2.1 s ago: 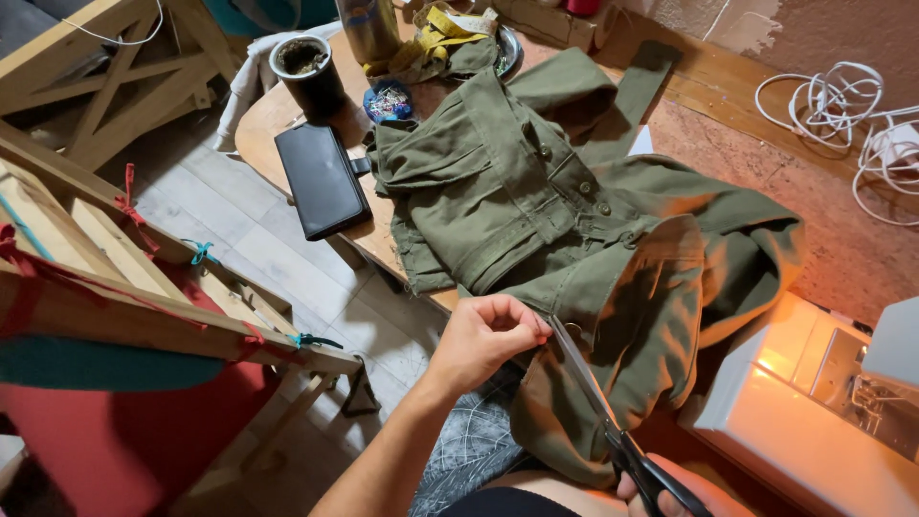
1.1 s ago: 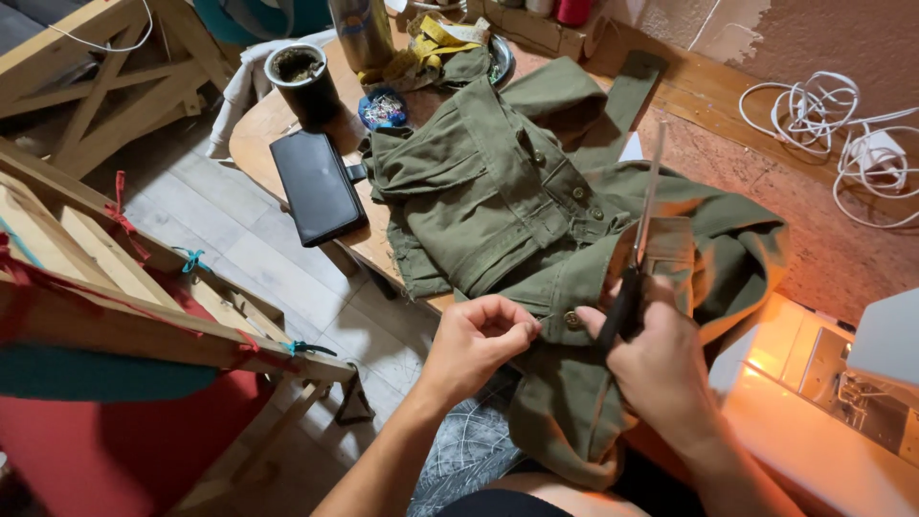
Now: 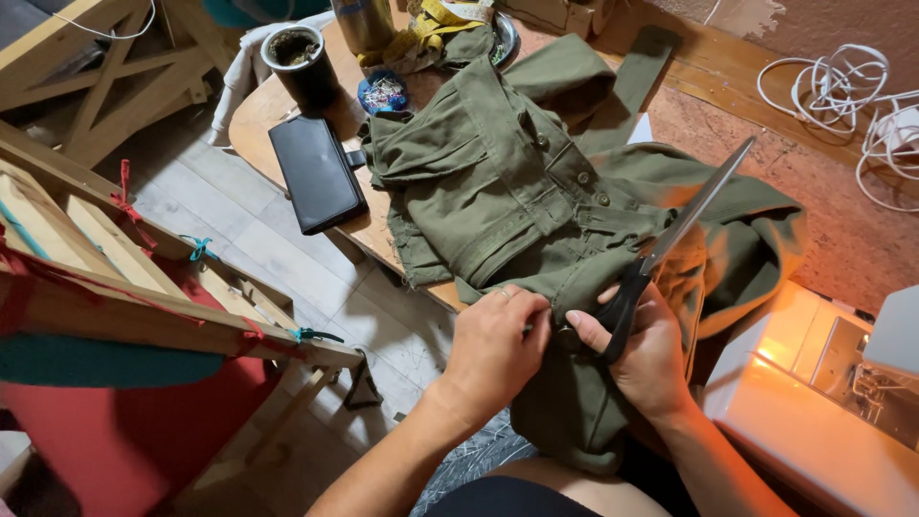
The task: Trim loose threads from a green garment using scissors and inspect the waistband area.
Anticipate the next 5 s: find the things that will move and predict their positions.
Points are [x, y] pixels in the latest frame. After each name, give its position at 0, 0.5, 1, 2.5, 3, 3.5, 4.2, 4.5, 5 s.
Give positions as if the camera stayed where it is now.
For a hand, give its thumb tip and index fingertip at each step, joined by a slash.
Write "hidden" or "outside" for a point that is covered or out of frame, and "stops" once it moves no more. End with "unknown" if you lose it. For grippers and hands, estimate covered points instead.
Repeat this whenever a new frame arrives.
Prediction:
black-handled scissors: [653, 261] [651, 267] [649, 268] [639, 280] [639, 282] stops

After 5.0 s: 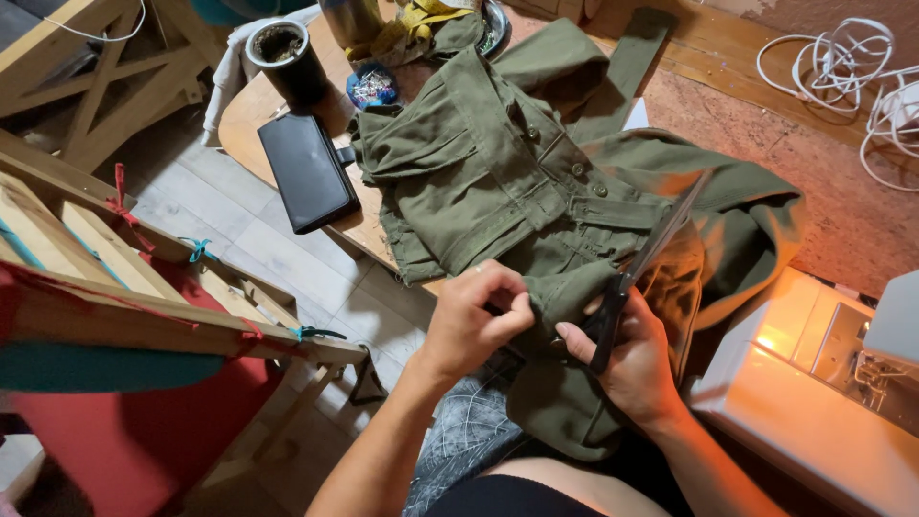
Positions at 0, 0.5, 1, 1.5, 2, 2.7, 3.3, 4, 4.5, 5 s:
black-handled scissors: [629, 279] [620, 293] [623, 294] [663, 257] [679, 253] [681, 265] stops
left hand: [530, 298]/[524, 298] [548, 309]/[542, 302] [521, 292]/[518, 291] [543, 322]/[539, 323] [568, 303]/[561, 304] [576, 300]/[574, 303] [555, 307]/[557, 307] [565, 306]/[561, 308] [563, 316]/[558, 314] [553, 310]/[550, 311]
right hand: [556, 327]/[585, 307] [557, 332]/[584, 313] [563, 336]/[589, 319] [572, 312]/[603, 287] [577, 302]/[611, 284] [584, 303]/[617, 289] [582, 316]/[611, 293] stops

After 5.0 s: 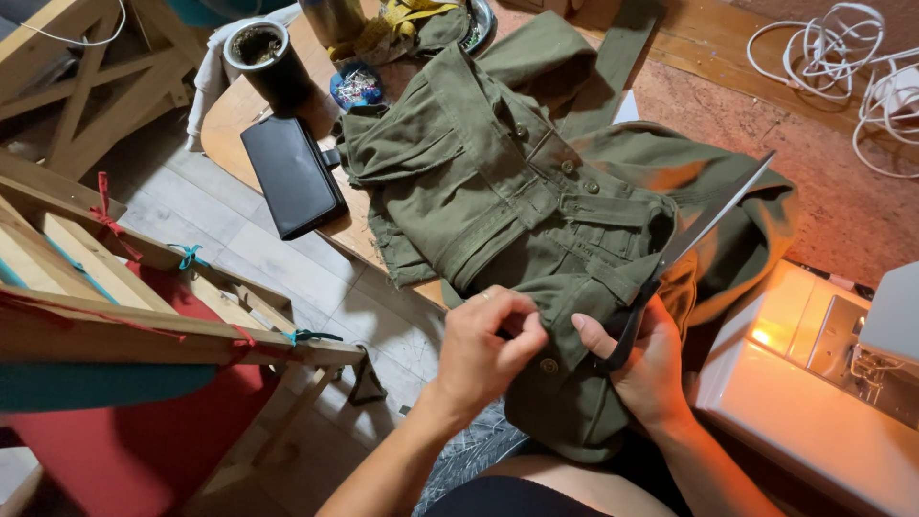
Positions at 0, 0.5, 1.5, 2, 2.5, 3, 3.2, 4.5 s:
left hand: [538, 316]/[534, 317] [550, 331]/[542, 329] [542, 335]/[532, 322] [461, 370]/[457, 368] [354, 352]/[336, 373] [339, 317]/[350, 318] [338, 320]/[358, 298] [345, 314]/[348, 296]
right hand: [570, 318]/[600, 295] [582, 319]/[599, 297] [575, 314]/[604, 303] [577, 318]/[602, 303] [579, 321]/[592, 309] [577, 323]/[593, 316] [578, 324]/[598, 298] [579, 322]/[599, 309]

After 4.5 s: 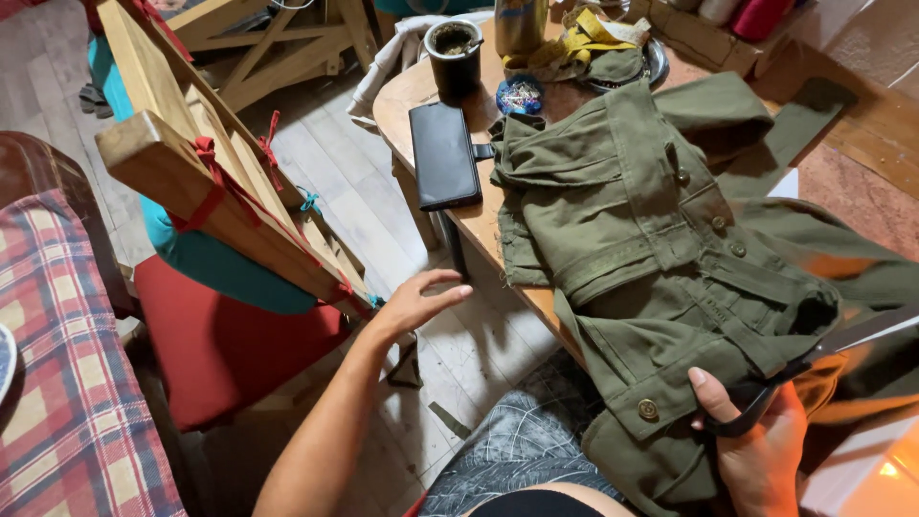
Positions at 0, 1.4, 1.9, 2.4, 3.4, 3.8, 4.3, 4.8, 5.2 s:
olive green buttoned trousers: [701, 280] [709, 276] [701, 283] [721, 280] [727, 288] stops
left hand: [466, 290]/[462, 277] [748, 439]/[743, 329] [736, 414]/[738, 324] [702, 380]/[718, 345] [683, 438]/[674, 422] [686, 386]/[686, 368] [661, 371]/[668, 371] [676, 369]/[681, 371] [680, 378]/[682, 366]

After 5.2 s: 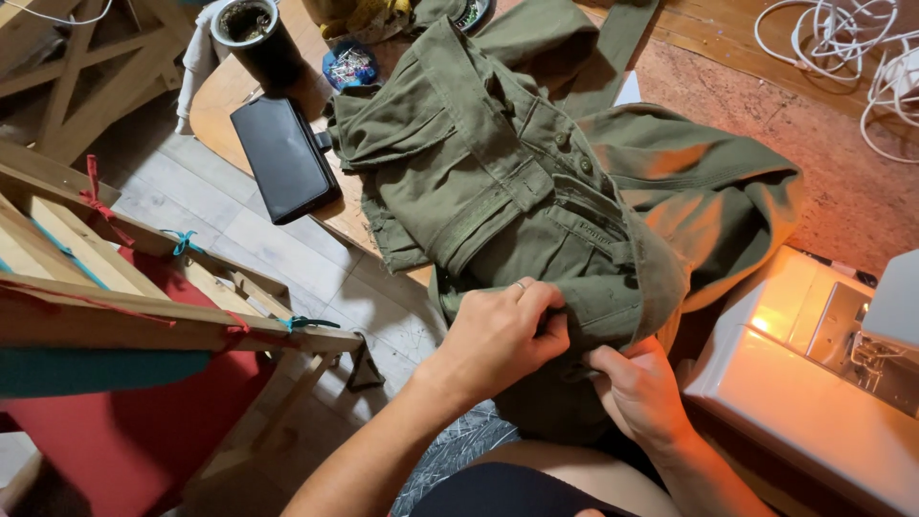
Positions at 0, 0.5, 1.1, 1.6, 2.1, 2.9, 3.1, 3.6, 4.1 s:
left hand: [552, 313]/[549, 302] [513, 305]/[515, 307] [537, 306]/[538, 291] [525, 331]/[528, 330] [550, 330]/[552, 329] [490, 352]/[488, 352] [492, 348]/[493, 345] [494, 348]/[498, 345] [405, 341]/[409, 337]
right hand: [581, 357]/[578, 332] [581, 355]/[579, 320] [581, 355]/[579, 321] [581, 355]/[580, 322] [581, 357]/[579, 327] [541, 361]/[541, 337] [547, 353]/[541, 342] [555, 352]/[545, 347] [561, 349]/[555, 333]

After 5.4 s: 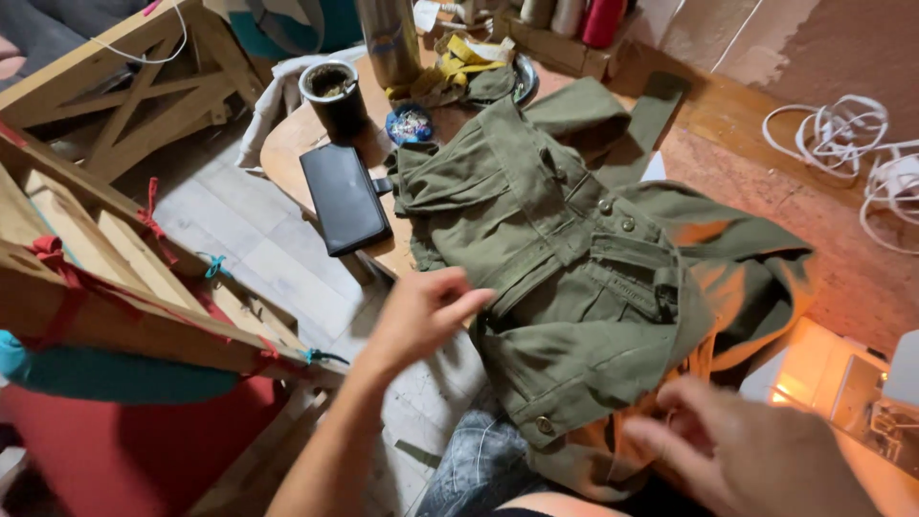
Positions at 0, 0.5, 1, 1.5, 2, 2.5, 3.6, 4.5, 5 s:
olive green buttoned trousers: [600, 273] [585, 274] [594, 272] [596, 284] [591, 275] [601, 270] [604, 286] [607, 285] [612, 287]
left hand: [493, 296]/[461, 313] [608, 281]/[597, 264] [708, 372]/[713, 351] [637, 331]/[610, 316] [437, 229]/[451, 229] [456, 208]/[420, 170] [559, 354]/[521, 247] [614, 276]/[600, 269] [609, 287]/[607, 286]
right hand: [630, 427]/[668, 417] [619, 217]/[621, 219] [633, 218]/[627, 235] [633, 212]/[624, 222] [640, 201]/[631, 197] [650, 238]/[645, 240] [632, 221]/[602, 240] [634, 223]/[617, 230] [635, 222]/[617, 230]

